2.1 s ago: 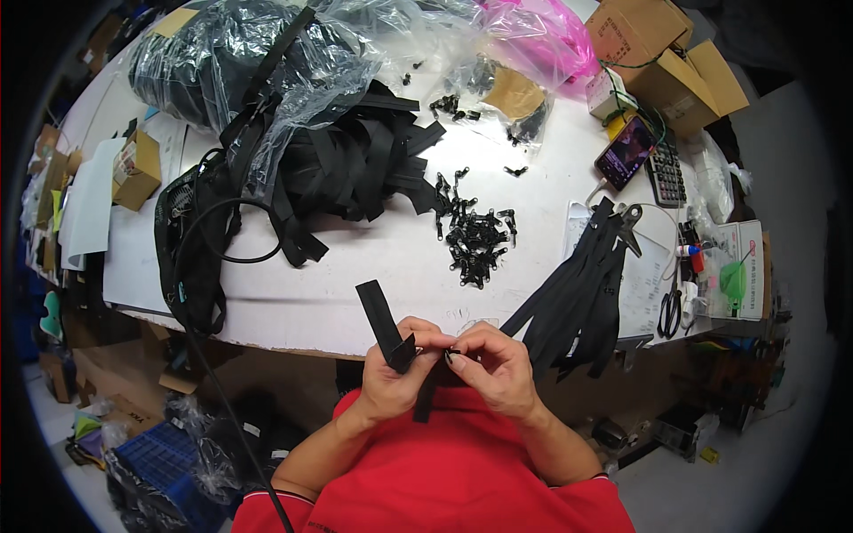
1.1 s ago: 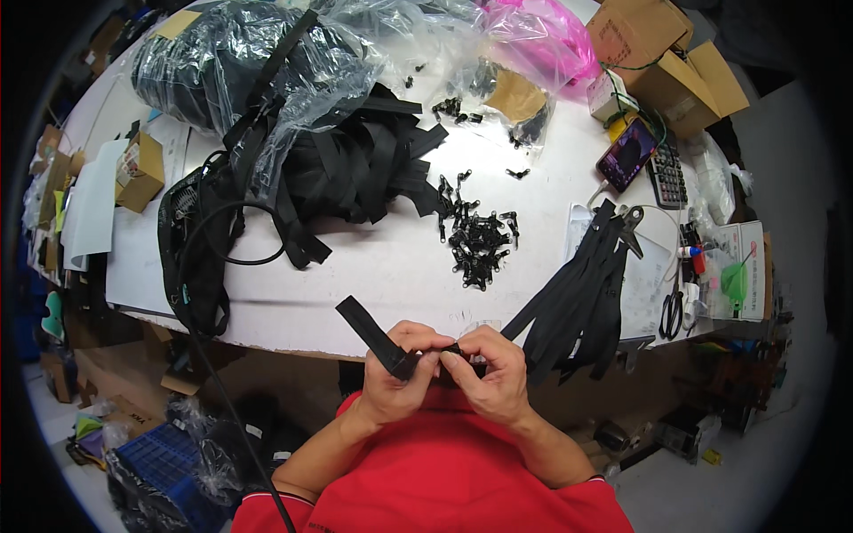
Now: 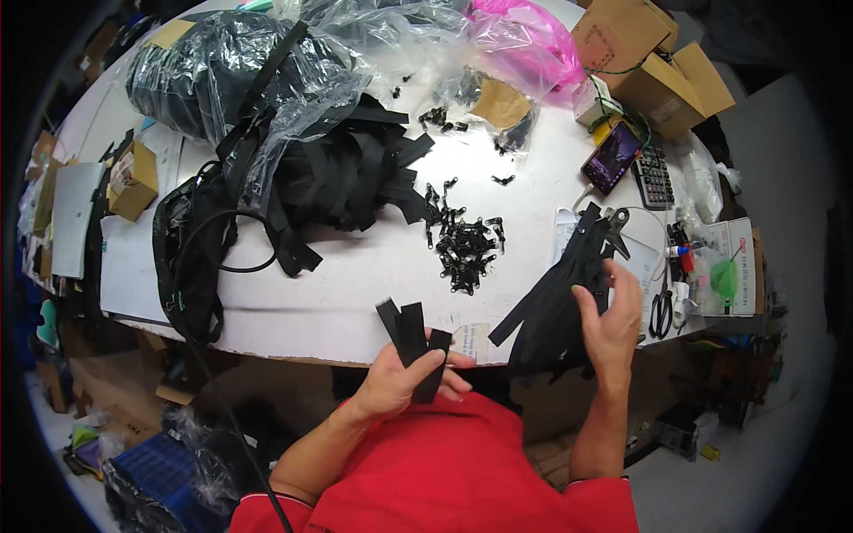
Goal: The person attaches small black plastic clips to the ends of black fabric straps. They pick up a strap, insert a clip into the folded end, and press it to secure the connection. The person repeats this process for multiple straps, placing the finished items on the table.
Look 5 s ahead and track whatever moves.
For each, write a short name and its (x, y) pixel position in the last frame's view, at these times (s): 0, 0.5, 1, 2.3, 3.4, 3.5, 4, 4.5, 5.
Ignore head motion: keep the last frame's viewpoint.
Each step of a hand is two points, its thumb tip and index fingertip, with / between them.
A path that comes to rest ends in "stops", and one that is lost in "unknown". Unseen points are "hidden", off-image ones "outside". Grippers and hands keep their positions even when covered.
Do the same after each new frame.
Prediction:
bunch of black zipper straps: (411, 340) (386, 356) (393, 358) (394, 342) (394, 343) (396, 342) (395, 342) (398, 345) (398, 350)
black zipper strap: (432, 369) (445, 353) (456, 379) (441, 369) (454, 374) stops
small black zipper slider: hidden hidden hidden (475, 341) (471, 349) (471, 350) (480, 337) (466, 357) (460, 359)
left hand: (441, 347)/(450, 338) (449, 372)/(441, 354) (446, 374)/(446, 360) (435, 362)/(441, 354) (443, 370)/(443, 361) stops
right hand: (595, 280)/(610, 265) (466, 350)/(463, 331) (455, 367)/(454, 347) (480, 348)/(479, 330) (475, 363)/(476, 347) (475, 362)/(475, 346) (482, 342)/(483, 329) (472, 363)/(476, 347) (468, 366)/(470, 353)

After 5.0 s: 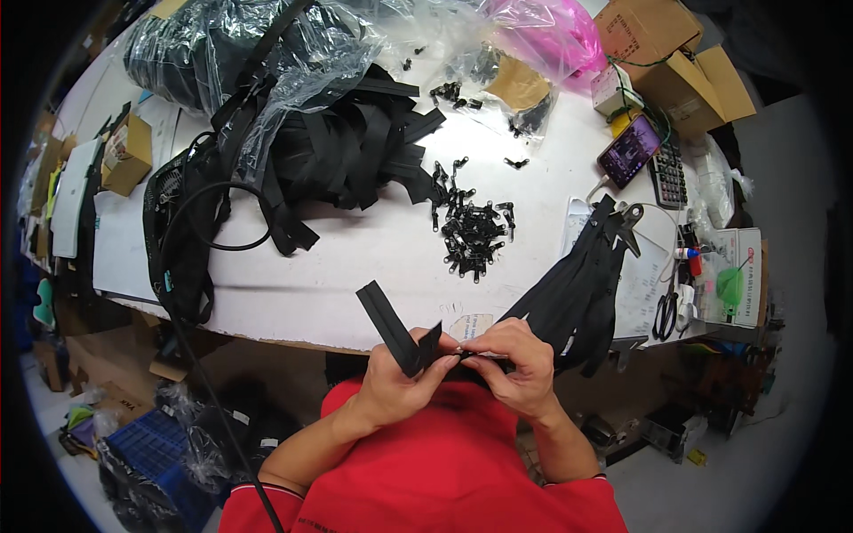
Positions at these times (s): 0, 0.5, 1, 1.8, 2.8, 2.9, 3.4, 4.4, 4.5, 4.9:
bunch of black zipper straps: (397, 337) (392, 334) (395, 326) (387, 345) (386, 330) (387, 330) (412, 309) (335, 313) (380, 332) (391, 338)
black zipper strap: (456, 368) (450, 374) (450, 365) (443, 358) (455, 359) (452, 361) (539, 300) (554, 282) stops
left hand: (449, 361)/(448, 347) (446, 353)/(453, 339) (440, 352)/(452, 343) (435, 356)/(444, 343) (437, 352)/(437, 350) (438, 348)/(440, 348) (421, 314)/(448, 314) (392, 335)/(384, 314) (439, 371)/(431, 342) (434, 365)/(443, 343)
right hand: (470, 359)/(473, 346) (472, 359)/(476, 346) (459, 363)/(457, 359) (444, 358)/(448, 358) (452, 360)/(455, 348) (451, 362)/(455, 349) (501, 347)/(510, 344) (479, 381)/(480, 364) (462, 372)/(463, 352) (462, 359)/(459, 349)

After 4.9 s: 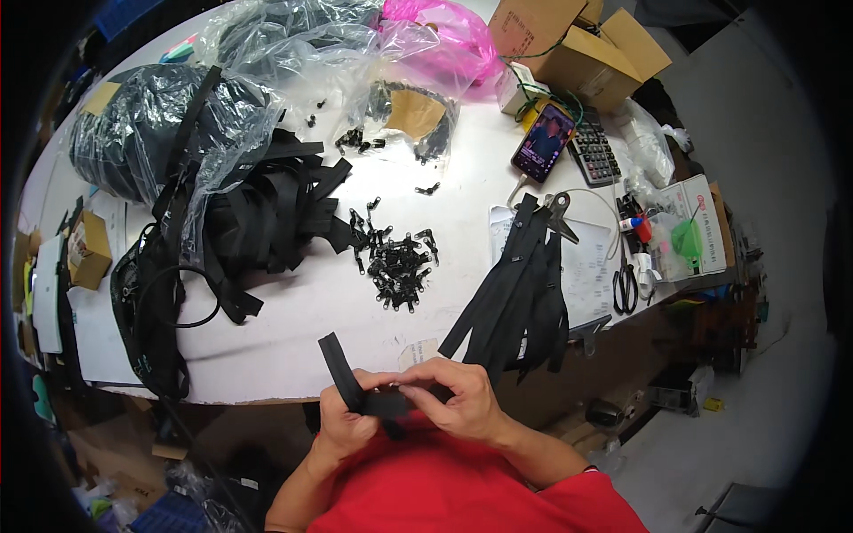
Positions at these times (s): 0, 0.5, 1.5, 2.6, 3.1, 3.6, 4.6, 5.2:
bunch of black zipper straps: (345, 380) (353, 388) (293, 384) (352, 360) (352, 363) (346, 371) stops
black zipper strap: (393, 400) (394, 408) (352, 390) (410, 386) (413, 389) stops
small black zipper slider: hidden hidden (413, 295) (449, 336) (428, 350) (423, 364) hidden (415, 378)
left hand: (392, 396)/(394, 374) (385, 404)/(395, 387) (338, 379)/(339, 376) (406, 367)/(411, 358) (410, 372)/(411, 360) (409, 380)/(402, 366) (401, 377)/(404, 363) (400, 383)/(407, 369)
right hand: (412, 386)/(405, 377) (407, 389)/(403, 378) (419, 302)/(425, 295) (455, 325)/(451, 324) (444, 350)/(442, 345) (437, 367)/(430, 358) (436, 396)/(435, 383) (420, 388)/(419, 386)

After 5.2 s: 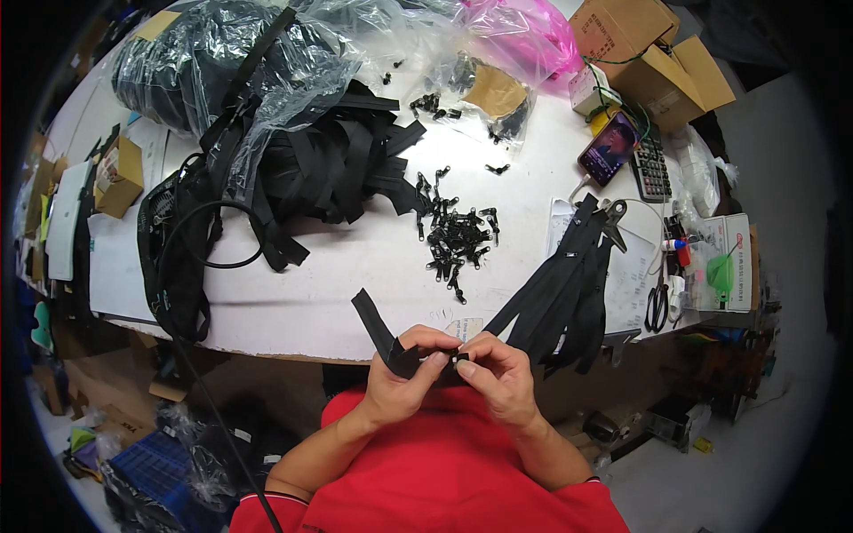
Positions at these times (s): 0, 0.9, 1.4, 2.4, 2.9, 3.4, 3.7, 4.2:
bunch of black zipper straps: (385, 340) (381, 355) (380, 357) (372, 348) (391, 338) (384, 334) (395, 320) (422, 346)
black zipper strap: (450, 370) (453, 363) (448, 365) (445, 372) (449, 379) (439, 374) (444, 360) (547, 285)
left hand: (442, 358)/(452, 345) (443, 359)/(453, 344) (438, 361)/(448, 347) (433, 361)/(429, 348) (431, 363)/(435, 360) (430, 350)/(430, 357) (417, 328)/(433, 325) (442, 356)/(461, 350)
right hand: (461, 367)/(461, 365) (454, 362)/(460, 358) (447, 364)/(451, 362) (452, 363)/(453, 352) (445, 373)/(452, 366) (437, 367)/(445, 360) (439, 379)/(444, 371) (478, 336)/(478, 306)

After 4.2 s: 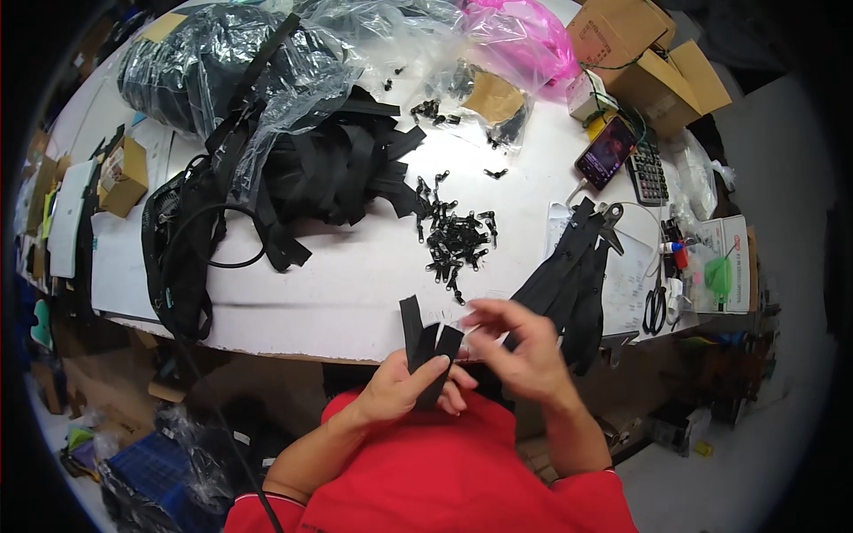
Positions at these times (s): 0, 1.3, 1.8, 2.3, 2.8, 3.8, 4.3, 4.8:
bunch of black zipper straps: (421, 346) (391, 349) (374, 346) (382, 339) (386, 340) (394, 341) (393, 340) (386, 342)
black zipper strap: (440, 362) (436, 381) (421, 367) (433, 364) (436, 367) (447, 377) (443, 375) (439, 372)
small black zipper slider: (458, 296) (458, 296) (458, 296) (468, 324) (474, 337) (452, 350) (445, 354) (445, 359)
left hand: (440, 356)/(459, 351) (421, 374)/(440, 356) (416, 355)/(418, 366) (426, 362)/(427, 353) (428, 362)/(431, 353) (442, 366)/(438, 352) (437, 360)/(436, 344) (429, 362)/(438, 351)
right hand: (476, 336)/(475, 306) (459, 369)/(456, 352) (462, 308)/(472, 295) (468, 330)/(475, 314) (471, 348)/(474, 330) (458, 362)/(460, 341) (451, 357)/(458, 340) (447, 371)/(449, 368)

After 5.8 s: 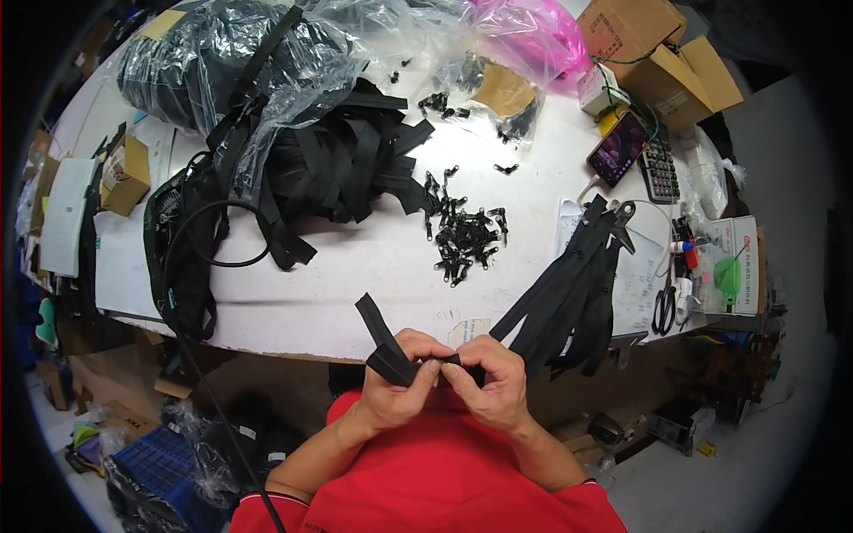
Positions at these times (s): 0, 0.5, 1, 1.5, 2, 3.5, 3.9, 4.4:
bunch of black zipper straps: (386, 348) (394, 342) (424, 340) (370, 344) (376, 327) (384, 335) stops
black zipper strap: (449, 364) (455, 375) (548, 284) hidden hidden hidden hidden hidden
black zipper strap: hidden hidden hidden (485, 333) (443, 374) (433, 369) (435, 369) (442, 373)
small black zipper slider: hidden hidden hidden hidden hidden (457, 338) (454, 347) (448, 358)
left hand: (436, 363)/(445, 353) (443, 368)/(439, 364) (434, 344)/(470, 351) (402, 367)/(414, 361) (424, 354)/(411, 340) (430, 352)/(432, 343) (431, 356)/(430, 347) (434, 362)/(435, 352)
right hand: (448, 367)/(454, 365) (448, 378)/(454, 363) (575, 301)/(587, 289) (565, 292)/(572, 285) (467, 370)/(467, 347) (468, 344)/(468, 330) (463, 360)/(467, 344) (449, 368)/(457, 352)

